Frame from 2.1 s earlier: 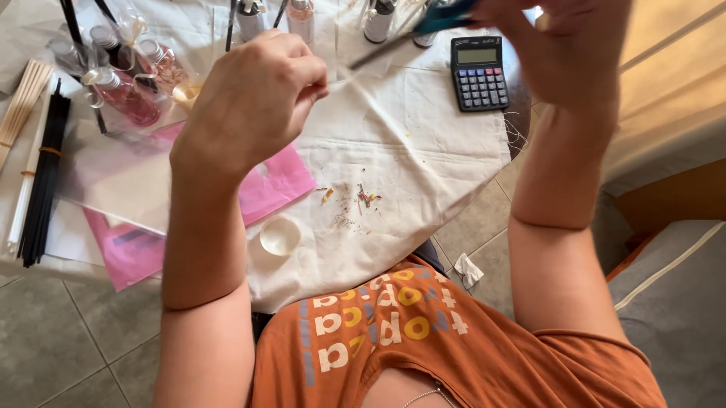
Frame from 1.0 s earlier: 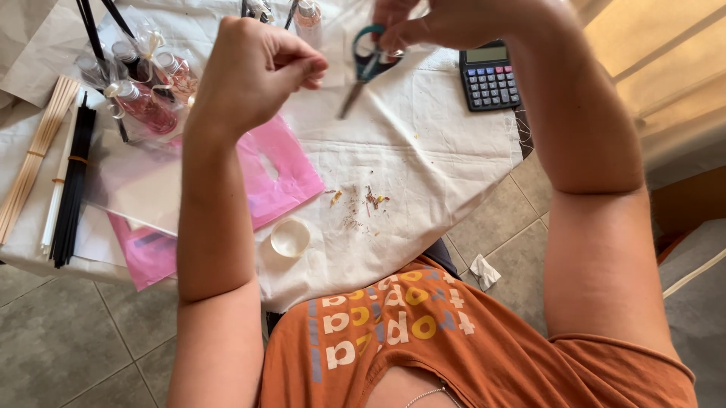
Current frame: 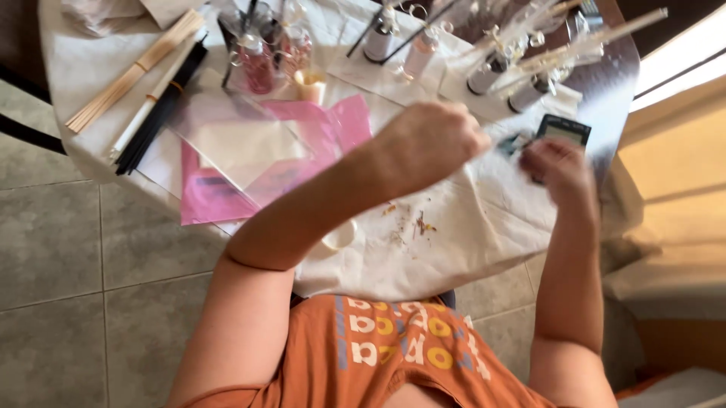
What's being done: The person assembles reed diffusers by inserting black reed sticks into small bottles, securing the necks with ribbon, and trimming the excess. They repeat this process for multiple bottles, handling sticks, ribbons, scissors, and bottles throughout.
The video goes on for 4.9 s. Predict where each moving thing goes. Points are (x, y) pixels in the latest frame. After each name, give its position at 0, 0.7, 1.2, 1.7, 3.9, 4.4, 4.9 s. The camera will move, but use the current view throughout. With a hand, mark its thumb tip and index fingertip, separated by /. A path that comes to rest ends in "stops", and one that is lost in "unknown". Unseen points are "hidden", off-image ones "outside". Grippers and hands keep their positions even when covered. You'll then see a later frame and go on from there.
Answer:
blue-handled scissors: (510, 145) (497, 152) (488, 156) stops
dark bottle with silver cap: hidden hidden hidden (511, 54) hidden hidden (465, 107)
clear cellophane bag: (482, 170) (471, 145) (408, 213) (444, 143) (454, 74) (471, 85) (469, 96)
left hand: (449, 147)/(450, 158) (441, 181)/(435, 194) (430, 152)/(432, 166) (439, 100)/(458, 123) (448, 70)/(442, 66) (453, 76)/(453, 74) (477, 66)/(471, 71)
right hand: (528, 145)/(531, 146) (275, 5)/outside unknown

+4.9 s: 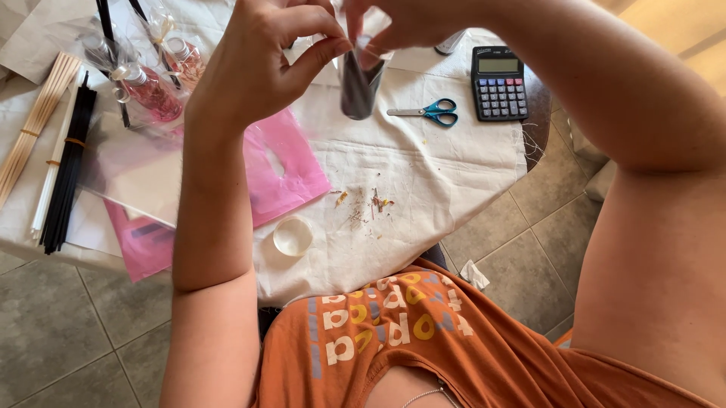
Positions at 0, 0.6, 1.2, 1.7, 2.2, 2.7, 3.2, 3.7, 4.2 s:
dark bottle with silver cap: (361, 82) (366, 106) (368, 101) (363, 101) (347, 108) stops
clear cellophane bag: (358, 70) (366, 92) (363, 95) (357, 92) (346, 97) stops
clear cellophane bag: hidden hidden hidden hidden hidden hidden (151, 190) (136, 179) (142, 188)
left hand: (346, 40)/(342, 48) (359, 76)/(353, 56) (337, 101)/(335, 99) (321, 117)/(331, 111) (308, 71)/(299, 69) (193, 210)/(182, 201) (200, 212)/(195, 213) (172, 201)/(174, 199) (170, 207)/(171, 203)
right hand: (364, 63)/(359, 50) (367, 90)/(384, 69) (379, 89)/(377, 62) (381, 83)/(367, 67) (416, 44)/(430, 54) (365, 178)/(366, 176) (267, 211)/(273, 206) (202, 208)/(181, 188) (193, 192)/(202, 192)

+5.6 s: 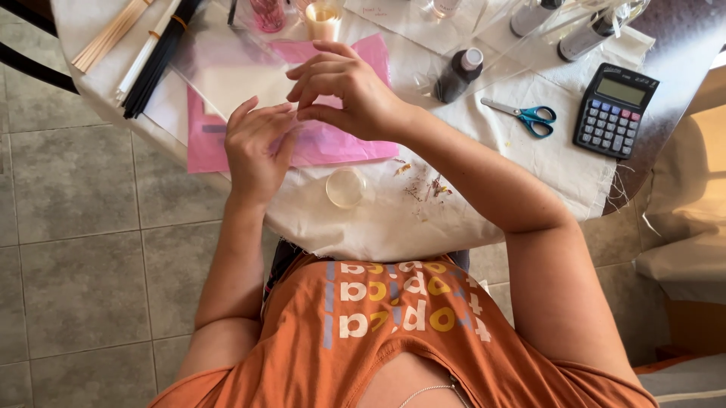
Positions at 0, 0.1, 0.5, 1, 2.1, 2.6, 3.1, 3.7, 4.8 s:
blue-handled scissors: (522, 114) (522, 114) (522, 114) (522, 114) (518, 121) (661, 86) (483, 61) (494, 67) (586, 104)
clear cellophane bag: (247, 84) (249, 83) (453, 85) (396, 145) (455, 114) (475, 89) (477, 85) (475, 72) (481, 119)
left hand: (300, 124)/(297, 113) (292, 121)/(293, 118) (297, 132)/(294, 123) (379, 176)/(388, 154) (424, 97)/(412, 118) (438, 82)/(409, 91) (492, 76)/(470, 69) (478, 44)/(477, 29) (462, 83)/(463, 99)
right hand: (296, 115)/(304, 110) (301, 107)/(307, 101) outside (402, 119)/(418, 132) (533, 133)/(553, 122) (712, 95)/outside (475, 75)/(482, 57) (545, 41)/(529, 37) (609, 120)/(607, 119)

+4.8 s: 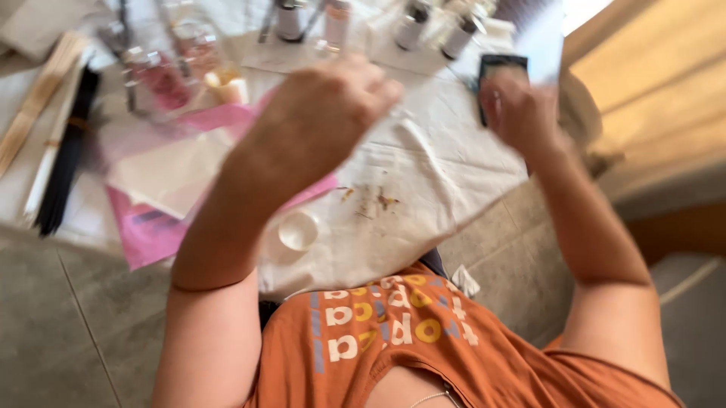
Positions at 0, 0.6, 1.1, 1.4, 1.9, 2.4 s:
blue-handled scissors: (476, 86) (450, 124) stops
clear cellophane bag: (391, 125) (402, 165) hidden hidden hidden (383, 168)
left hand: (365, 100)/(371, 112) (377, 138)/(385, 135) (408, 112)/(415, 118) (425, 105)/(432, 113) (423, 130)/(421, 120) (372, 184)/(408, 137)
right hand: (498, 94)/(496, 94) (408, 186)/(406, 134) (88, 40)/(93, 11) (59, 28)/outside (119, 24)/(89, 1) (398, 111)/(386, 57)

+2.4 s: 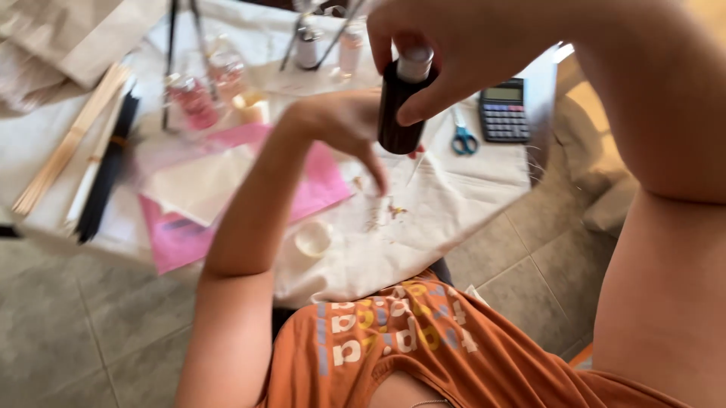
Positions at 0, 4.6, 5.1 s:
dark bottle with silver cap: (405, 102) (307, 105) (342, 112)
clear cellophane bag: hidden (375, 108) (392, 100)
clear cellophane bag: (397, 176) (302, 99) (339, 103)
left hand: (388, 189)/(419, 148) (319, 124)/(311, 87) (350, 133)/(345, 103)

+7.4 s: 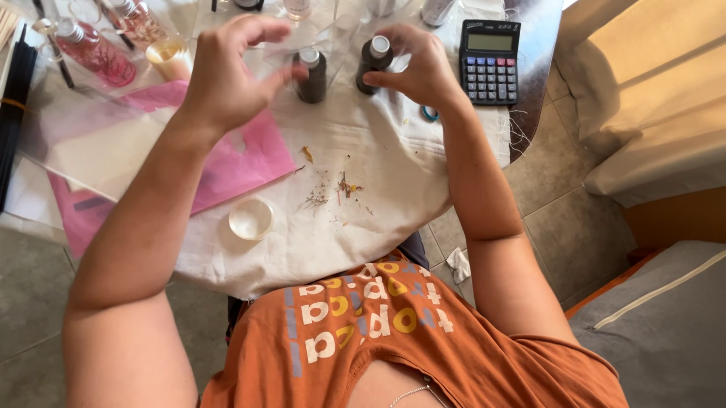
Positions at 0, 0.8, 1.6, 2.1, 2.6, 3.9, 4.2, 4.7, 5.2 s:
dark bottle with silver cap: (373, 65) (413, 68) (383, 74) (407, 68) (365, 74) stops
clear cellophane bag: (377, 54) (412, 55) (380, 58) (409, 56) (386, 57) (386, 57) (386, 57) hidden hidden
bundle of black reed sticks: (12, 119) (12, 119) (12, 119) (12, 119) (12, 119) outside outside (165, 73) (202, 76)
left hand: (309, 70)/(288, 26) (389, 125)/(390, 86) (393, 88)/(382, 70) (315, 97)/(298, 54) (146, 115)/(136, 106) outside outside (193, 75)/(207, 53) (225, 93)/(248, 91)
right hand: (369, 77)/(380, 43) (410, 65)/(425, 22) (383, 60)/(410, 23) (398, 64)/(422, 39) (454, 6)/(454, 6) (306, 130)/(320, 132) (304, 133)/(318, 135) (287, 86)/(301, 89) outside

